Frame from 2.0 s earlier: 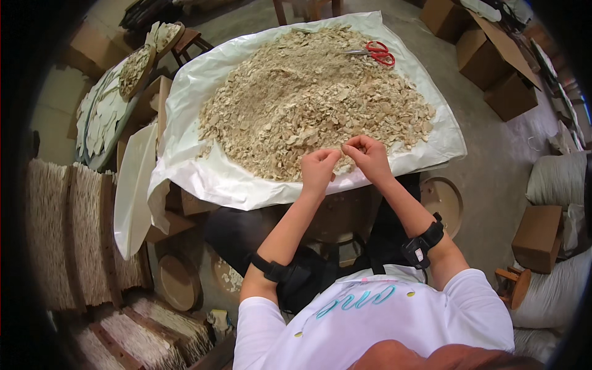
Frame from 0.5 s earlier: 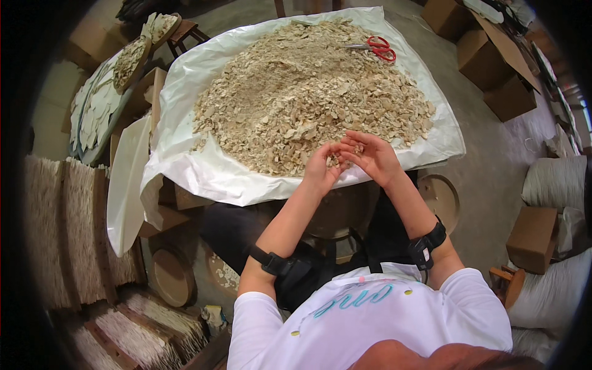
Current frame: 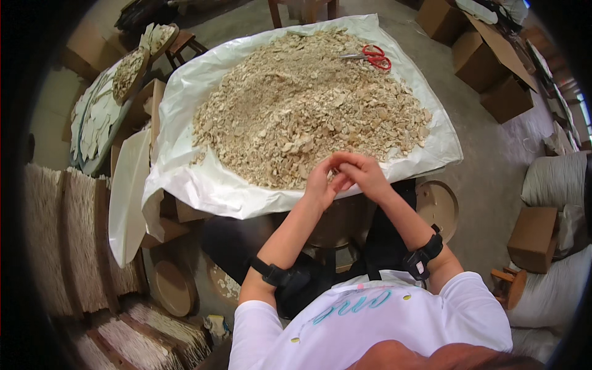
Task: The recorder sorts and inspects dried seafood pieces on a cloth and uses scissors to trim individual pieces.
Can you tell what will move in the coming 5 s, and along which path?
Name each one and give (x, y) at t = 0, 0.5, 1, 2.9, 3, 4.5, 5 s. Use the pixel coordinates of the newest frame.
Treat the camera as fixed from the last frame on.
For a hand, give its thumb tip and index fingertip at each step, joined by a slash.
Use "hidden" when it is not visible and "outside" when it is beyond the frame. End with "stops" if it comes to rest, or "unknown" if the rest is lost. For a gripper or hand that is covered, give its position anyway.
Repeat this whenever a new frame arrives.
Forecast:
small dried seafood flake: hidden hidden (329, 135) (336, 163) stops
left hand: (329, 157)/(338, 158) (322, 159)/(331, 164) (323, 162)/(331, 162) (333, 164)/(335, 166) (333, 163)/(335, 166) (330, 155)/(331, 168) (333, 156)/(336, 170)
right hand: (343, 166)/(334, 159) (357, 142)/(358, 135) (334, 133)/(333, 125) (344, 161)/(340, 160) (344, 161)/(340, 160) (342, 158)/(339, 163) (341, 161)/(335, 159)

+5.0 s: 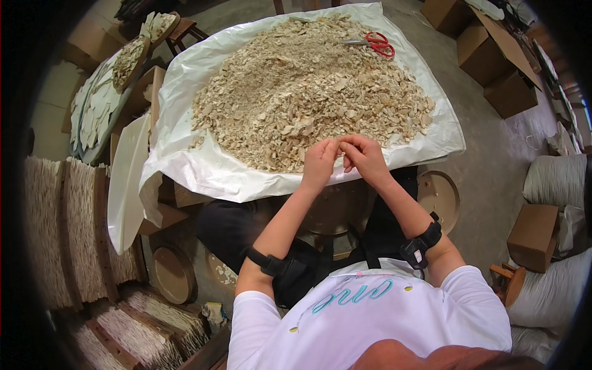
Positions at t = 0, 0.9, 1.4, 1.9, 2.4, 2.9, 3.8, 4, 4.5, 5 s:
handful of dried seafood scraps: hidden (322, 162) (307, 173) (276, 168) (236, 169) (238, 157) (236, 154) (240, 157) hidden hidden
long dried seafood slice: hidden hidden (304, 124) (353, 108) hidden hidden hidden hidden hidden hidden
left hand: (334, 140)/(337, 155) (325, 147)/(330, 143) (310, 157)/(312, 149) (274, 151)/(277, 144) (233, 147)/(236, 137) (234, 137)/(237, 126) (234, 136)/(239, 140) (232, 138)/(236, 147) (261, 138)/(269, 133) (241, 134)/(253, 134)
right hand: (342, 145)/(336, 143) (357, 125)/(351, 128) (315, 122)/(319, 118) (356, 111)/(355, 101) (300, 148)/(295, 142) (287, 152)/(283, 147) (294, 154)/(291, 149) (286, 163)/(285, 157) (303, 136)/(302, 139) (284, 151)/(288, 149)

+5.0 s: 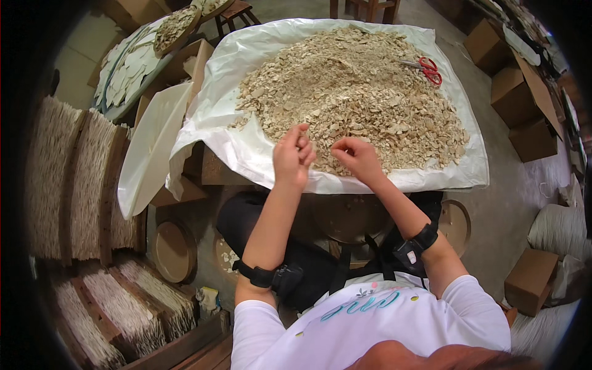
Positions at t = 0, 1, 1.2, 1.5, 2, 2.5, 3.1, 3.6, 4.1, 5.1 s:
broad beige dried seafood slice: hidden (352, 133) (359, 133) (363, 135) (367, 140) (373, 143) (371, 150) stops
left hand: (297, 125)/(307, 128) (345, 133)/(346, 137) (352, 132)/(354, 136) (358, 134)/(358, 135) (363, 143)/(362, 147) (368, 149)/(368, 152) (367, 149)/(365, 152) (366, 149)/(366, 152) (369, 151)/(367, 153) (367, 158)/(364, 159)
right hand: (332, 152)/(335, 151) (359, 136)/(355, 137) (367, 136)/(362, 135) (370, 139)/(365, 140) (374, 144)/(377, 146) (382, 148)/(376, 149) (379, 149)/(380, 151) (384, 152)/(378, 153) (378, 152)/(375, 155) (386, 149)/(386, 144)

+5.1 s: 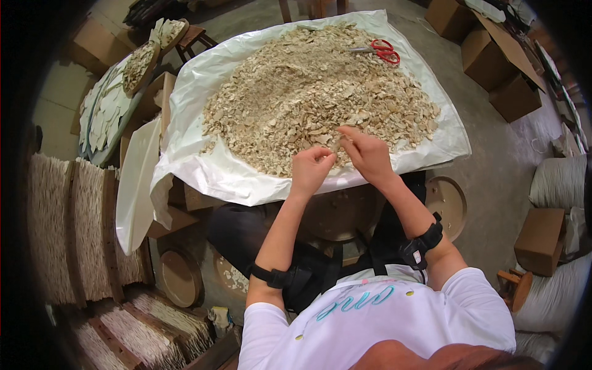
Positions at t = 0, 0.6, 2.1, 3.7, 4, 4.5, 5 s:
broad beige dried seafood slice: (337, 146) (337, 151) (339, 152) (346, 160) stops
left hand: (331, 155)/(329, 156) (330, 147)/(327, 158) (334, 150)/(332, 151) (339, 155)/(339, 160) (326, 149)/(326, 156) (339, 154)/(342, 158) (342, 157)/(341, 161)
right hand: (345, 141)/(345, 137) (342, 148)/(340, 151) (343, 150)/(344, 155) (345, 145)/(346, 149) (347, 139)/(349, 143) stops

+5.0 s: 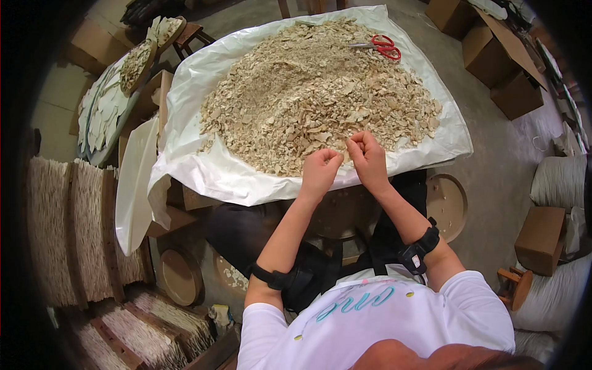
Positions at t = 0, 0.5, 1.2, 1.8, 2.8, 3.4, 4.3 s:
handful of dried seafood scraps: (317, 160) (316, 159) (313, 165) (352, 165) (445, 207) stops
left hand: (342, 155)/(342, 160) (319, 144)/(321, 150) (308, 153)/(316, 149) (336, 154)/(352, 146) (292, 158)/(311, 149) (298, 145)/(315, 142) (316, 140)/(330, 142)
right hand: (350, 141)/(352, 144) (353, 141)/(354, 145) (357, 142)/(356, 137) (362, 152)/(349, 147) (450, 218)/(442, 220) (468, 167)/(463, 158) (412, 135)/(412, 131)

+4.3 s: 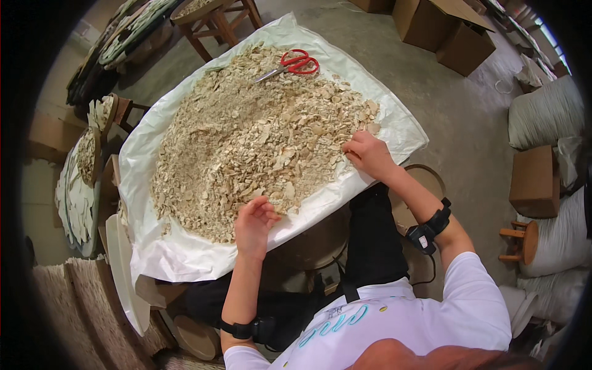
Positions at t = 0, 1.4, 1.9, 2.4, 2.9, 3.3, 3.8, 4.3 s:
left hand: (249, 202)/(264, 198) (297, 197)/(314, 194) (275, 205)/(286, 196) (262, 199)/(274, 192) (260, 199)/(272, 193) (267, 201)/(275, 193) (263, 196)/(277, 197) (267, 202)/(276, 208)
right hand: (352, 151)/(351, 147) (325, 176)/(325, 178) (309, 195)/(305, 186) (354, 114)/(352, 108) (342, 91)/(340, 91) (346, 90)/(343, 90) (284, 193)/(282, 184) (372, 74)/(370, 80)

